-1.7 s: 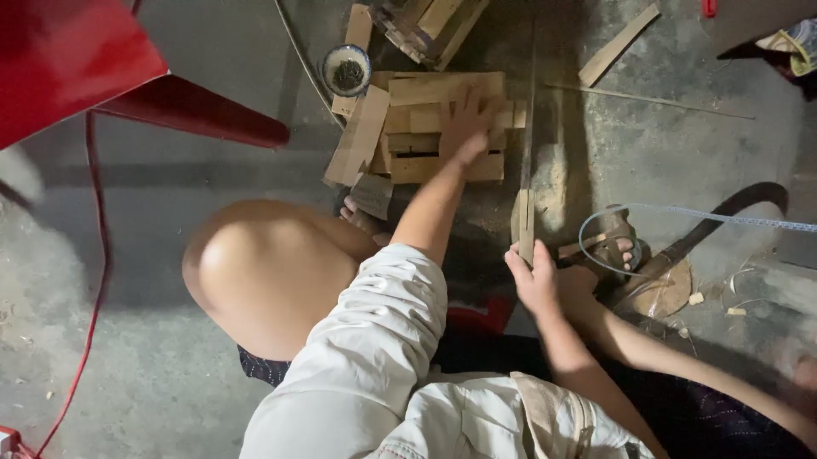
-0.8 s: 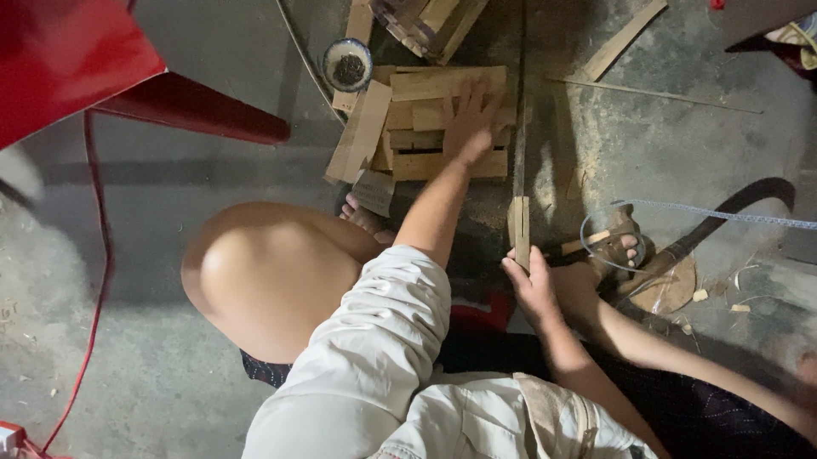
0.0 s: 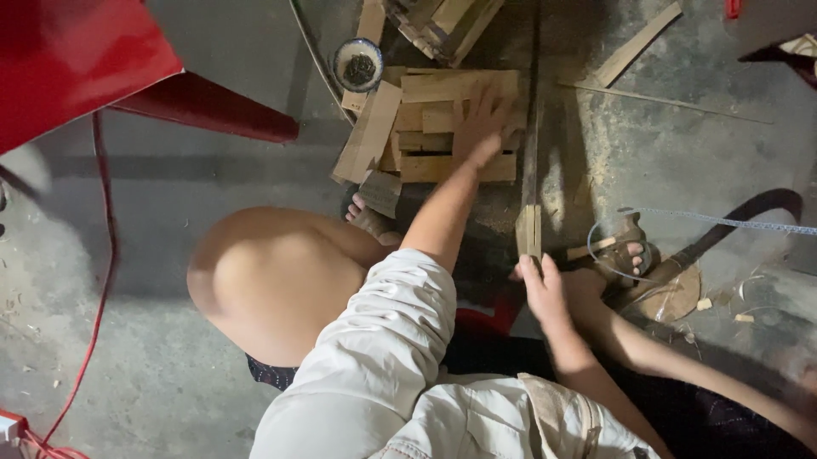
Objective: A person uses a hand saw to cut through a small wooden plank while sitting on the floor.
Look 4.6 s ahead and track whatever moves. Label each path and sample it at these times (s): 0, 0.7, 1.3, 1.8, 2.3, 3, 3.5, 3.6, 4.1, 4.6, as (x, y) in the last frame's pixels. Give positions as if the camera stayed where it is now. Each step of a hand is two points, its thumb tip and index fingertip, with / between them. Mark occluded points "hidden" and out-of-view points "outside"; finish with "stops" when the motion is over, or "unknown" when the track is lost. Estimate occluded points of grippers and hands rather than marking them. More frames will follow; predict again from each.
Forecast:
hand saw with wooden handle: (531, 163) (531, 164) (541, 189) (545, 153) (539, 194) (537, 179) (532, 193) (534, 197) (534, 137) (535, 126)
right hand: (525, 259)/(520, 269) (532, 251)/(526, 269) (548, 279)/(542, 295) (548, 230)/(535, 258) (545, 282)/(543, 297) (538, 264)/(543, 273) (537, 286)/(539, 307) (537, 291)/(537, 312) (529, 218)/(526, 246) (531, 201)/(524, 225)

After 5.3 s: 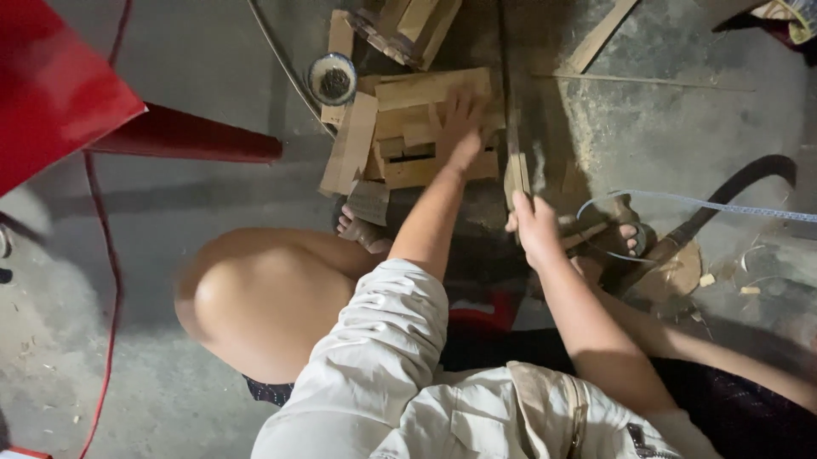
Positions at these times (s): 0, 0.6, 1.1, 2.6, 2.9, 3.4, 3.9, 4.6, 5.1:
hand saw with wooden handle: (512, 117) (517, 192) (520, 200) (508, 114) (519, 194) (515, 178) (526, 205) (527, 190) (523, 187)
left hand: (493, 126)/(487, 99) (488, 122)/(481, 95) (491, 117)/(486, 92) (482, 121)/(479, 95) (494, 123)/(486, 90) (479, 120)/(478, 87) (481, 116)/(483, 96) (477, 102)/(478, 116) (472, 117)/(471, 115)
right hand: (517, 193)/(517, 215) (529, 276)/(525, 305) (533, 294)/(537, 314) (513, 186)/(511, 209) (530, 283)/(533, 305) (521, 267)/(527, 282) (529, 302)/(539, 302) (534, 289)/(537, 295) (530, 282)/(537, 293)

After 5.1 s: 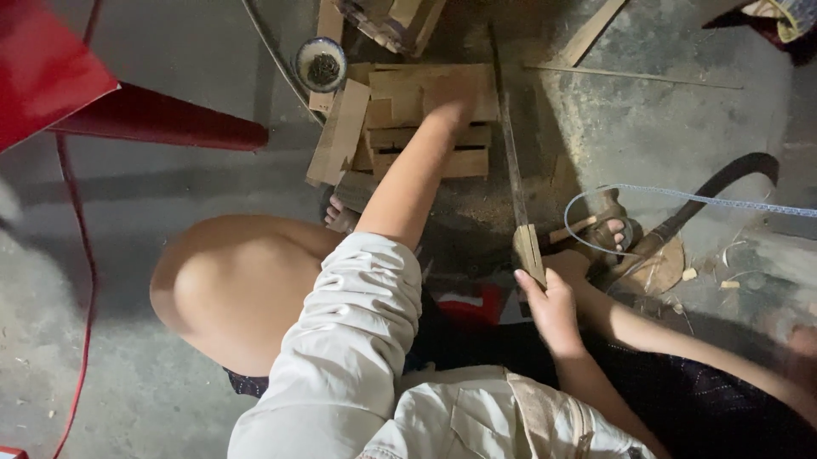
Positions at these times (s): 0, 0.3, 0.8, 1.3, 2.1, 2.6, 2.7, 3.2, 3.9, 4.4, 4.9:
hand saw with wooden handle: (516, 180) (516, 179) (513, 126) (511, 144) (512, 154) (516, 160) (516, 171) (511, 126) (507, 156) (550, 146) (545, 151)
left hand: (465, 108)/(464, 105) (439, 107)/(456, 113) (443, 104)/(455, 109) (451, 105)/(454, 105) (445, 108)/(457, 112) (451, 106)/(457, 106) stops
right hand: (521, 275)/(527, 286) (520, 272)/(520, 278) (508, 211)/(513, 219) (505, 232)/(513, 247) (504, 240)/(511, 255) (514, 250)/(520, 259) (514, 263)/(521, 277) (509, 211)/(512, 225) (499, 248)/(508, 254) (527, 233)/(528, 250) (515, 235)/(537, 240)

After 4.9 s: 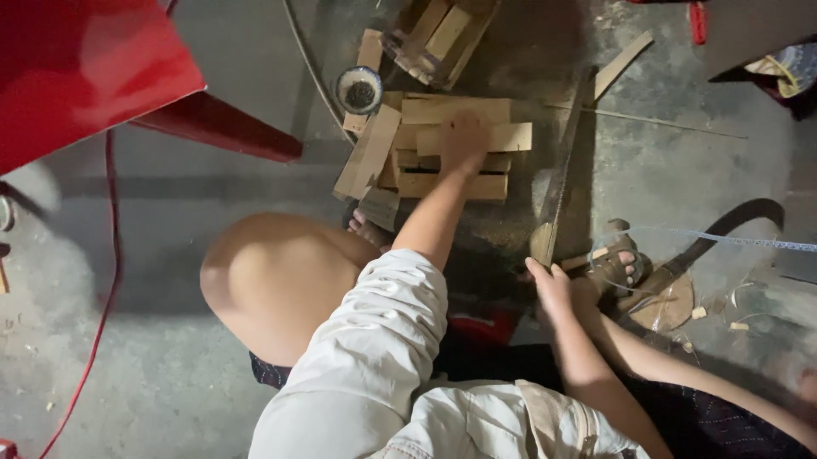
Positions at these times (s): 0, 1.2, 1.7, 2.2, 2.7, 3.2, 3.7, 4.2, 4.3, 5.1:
hand saw with wooden handle: (558, 182) (553, 170) (537, 172) (531, 171) (532, 171) (545, 167) (546, 185) (542, 184) (540, 184) (530, 185)
left hand: (476, 136)/(478, 133) (498, 151)/(493, 125) (426, 113)/(402, 115) (421, 131)/(404, 134) (459, 128)/(436, 115) (470, 136)/(458, 123) (499, 147)/(495, 124) (497, 131)/(493, 122) (490, 119)/(491, 124) (491, 125)/(475, 118)
right hand: (526, 259)/(547, 266) (528, 259)/(531, 257) (520, 261)/(523, 260) (514, 260)/(520, 264) (517, 260)/(522, 265) (526, 260)/(534, 263) (540, 285)/(541, 276) (536, 287)/(542, 291) (534, 287)/(540, 288) (528, 283)/(531, 276)

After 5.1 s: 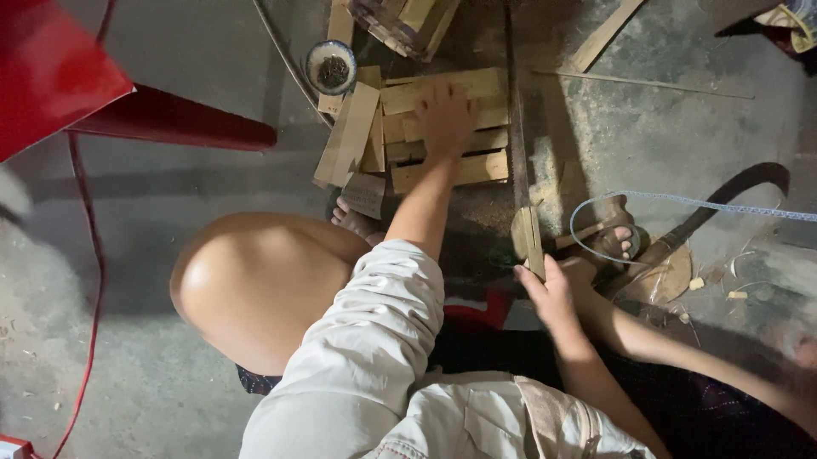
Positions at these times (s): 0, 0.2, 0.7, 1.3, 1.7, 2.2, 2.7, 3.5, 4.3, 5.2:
hand saw with wooden handle: (520, 164) (517, 164) (513, 123) (524, 179) (530, 189) (522, 171) (523, 135) (521, 139) (522, 121) (526, 173)
left hand: (476, 100)/(458, 93) (482, 93)/(466, 81) (481, 89)/(469, 91) (484, 88)/(468, 82) (488, 90)/(471, 82) (480, 90)/(470, 97) stops
right hand: (520, 269)/(523, 261) (515, 266)/(520, 268) (519, 206)/(516, 226) (539, 269)/(535, 283) (553, 282)/(545, 297) (536, 258)/(532, 275) (531, 217)/(525, 243) (525, 220)/(529, 229) (528, 199)/(524, 226) (541, 261)/(538, 271)

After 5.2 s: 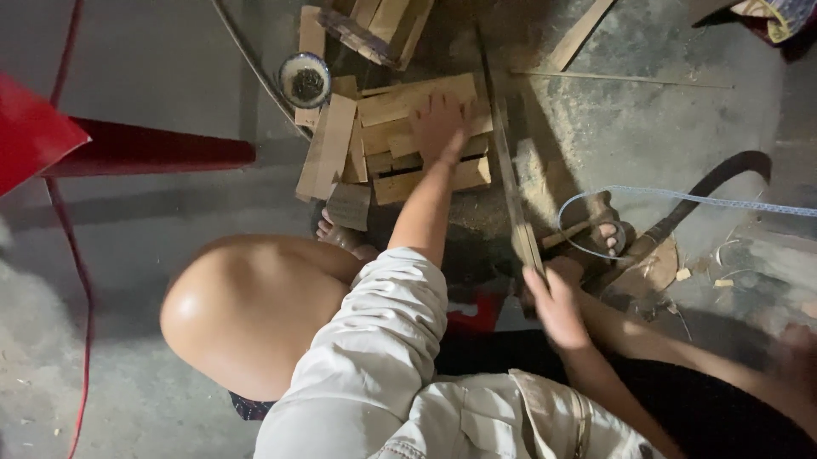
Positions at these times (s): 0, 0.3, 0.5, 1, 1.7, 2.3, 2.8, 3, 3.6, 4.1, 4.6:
hand saw with wooden handle: (509, 181) (510, 179) (498, 127) (513, 201) (505, 174) (509, 190) (516, 212) (503, 160) (506, 171) (518, 213) (507, 181)
right hand: (528, 270)/(526, 278) (528, 260)/(526, 274) (509, 201)/(510, 228) (535, 292)/(533, 311) (525, 258)/(521, 279) (533, 275)/(535, 295) (540, 302)/(543, 326) (521, 237)/(526, 266) (526, 249)/(528, 273) (546, 306)/(548, 329) (528, 265)/(532, 289)

